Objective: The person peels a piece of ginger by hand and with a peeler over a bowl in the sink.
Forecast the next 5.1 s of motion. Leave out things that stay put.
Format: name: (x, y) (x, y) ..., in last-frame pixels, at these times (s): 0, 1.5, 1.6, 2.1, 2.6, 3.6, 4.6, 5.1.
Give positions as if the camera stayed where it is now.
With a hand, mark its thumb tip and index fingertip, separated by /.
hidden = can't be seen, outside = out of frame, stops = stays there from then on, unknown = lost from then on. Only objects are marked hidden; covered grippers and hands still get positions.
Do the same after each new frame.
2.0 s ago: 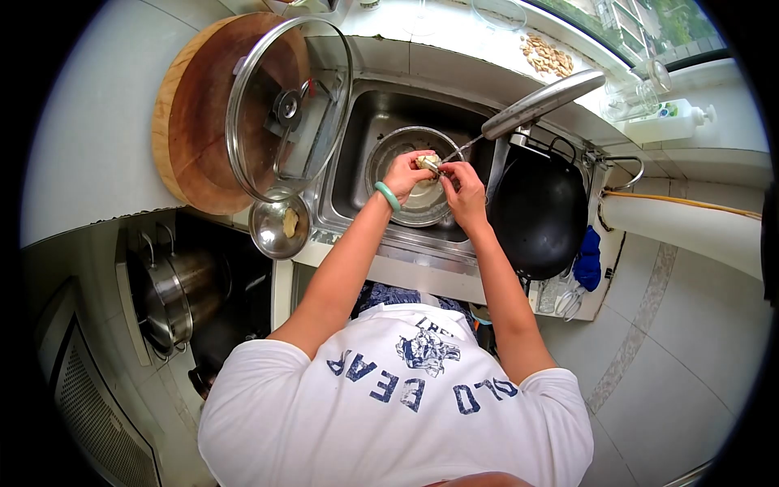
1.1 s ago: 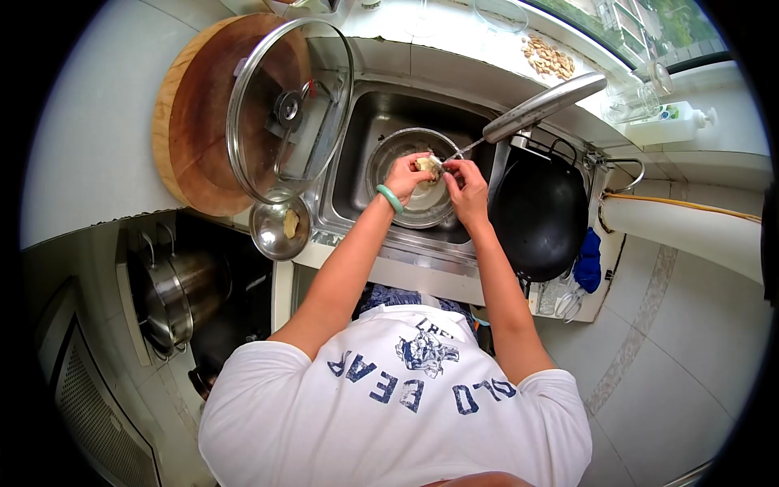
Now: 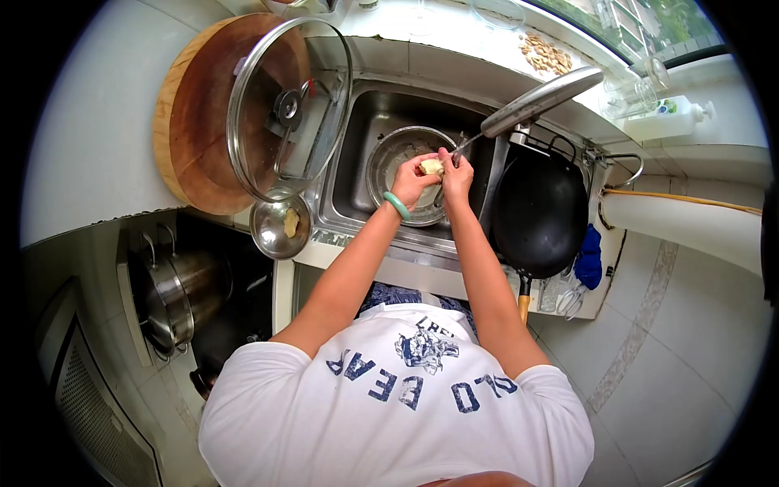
metal peeler: (455, 159) hidden hidden (432, 259) stops
left hand: (439, 176)/(439, 157) (434, 162)/(436, 156) (432, 159)/(433, 155) (447, 158)/(449, 154) (437, 154)/(448, 153) (436, 165)/(444, 160) (433, 164)/(442, 159) (429, 160)/(442, 159)
right hand: (442, 149)/(440, 155) (447, 223)/(446, 210) (442, 236)/(438, 223) (439, 264)/(428, 249) (456, 190)/(459, 174) (439, 162)/(439, 161) (435, 162)/(437, 159) (436, 171)/(434, 162)

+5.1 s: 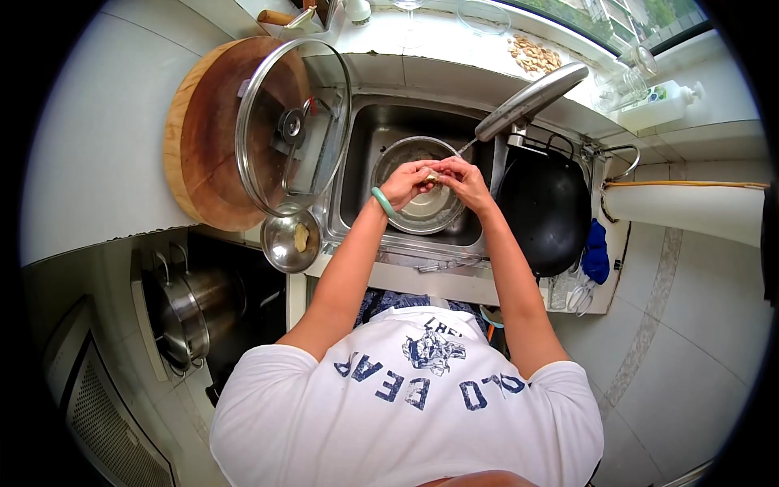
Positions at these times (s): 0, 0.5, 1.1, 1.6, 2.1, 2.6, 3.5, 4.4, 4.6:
left hand: (430, 168)/(443, 166) (435, 166)/(450, 167) (433, 164)/(447, 163) (434, 162)/(446, 162) (436, 163)/(447, 162) (429, 159)/(441, 160) (427, 167)/(429, 163) stops

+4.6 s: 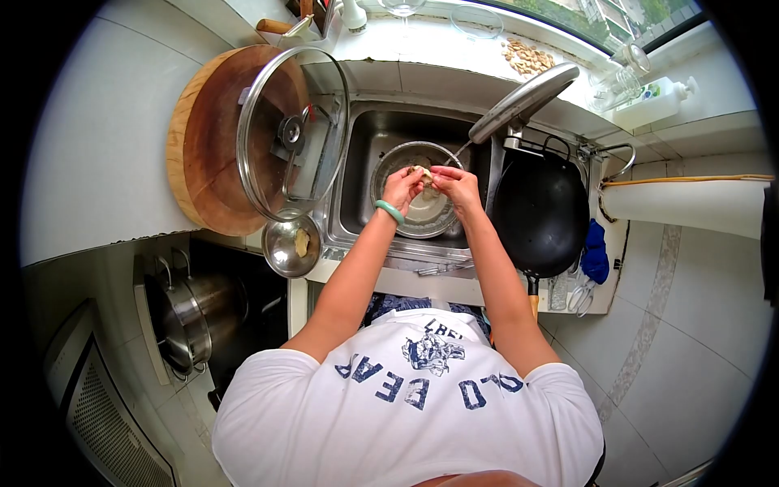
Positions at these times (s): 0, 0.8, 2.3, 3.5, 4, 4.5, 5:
piece of ginger: (424, 174) (428, 179) (433, 180) (427, 179) (430, 184) (424, 189) (413, 204)
left hand: (419, 169)/(422, 170) (424, 162)/(429, 171) (424, 165)/(432, 167) (436, 184)/(434, 169) (428, 178)/(434, 180) (426, 187)/(425, 191) (416, 204)/(410, 210)
right hand: (434, 175)/(433, 170) (431, 171)/(430, 169) (439, 179)/(435, 170) (436, 180)/(439, 174) (437, 174)/(434, 176) (427, 186)/(429, 186) (420, 199)/(424, 198)

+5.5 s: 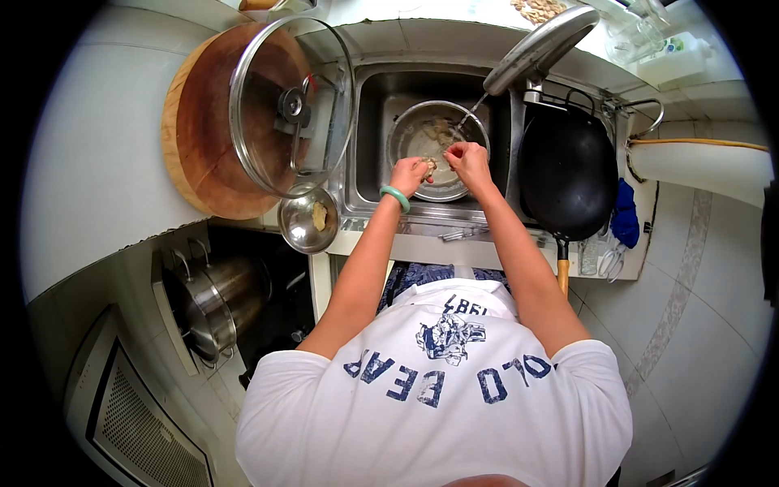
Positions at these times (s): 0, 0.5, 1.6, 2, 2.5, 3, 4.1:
piece of ginger: (430, 167) (431, 164) (418, 163) (438, 146) (441, 145) (438, 147) (442, 140)
left hand: (425, 164)/(430, 171) (430, 154)/(437, 162) (416, 157)/(425, 163) (437, 141)/(440, 143) (444, 141)/(439, 140) (436, 139)/(432, 138) (440, 133)/(439, 134)
right hand: (448, 155)/(450, 155) (442, 152)/(443, 145) (450, 138)/(448, 132) (450, 137)/(451, 129) (448, 140)/(449, 141) stops

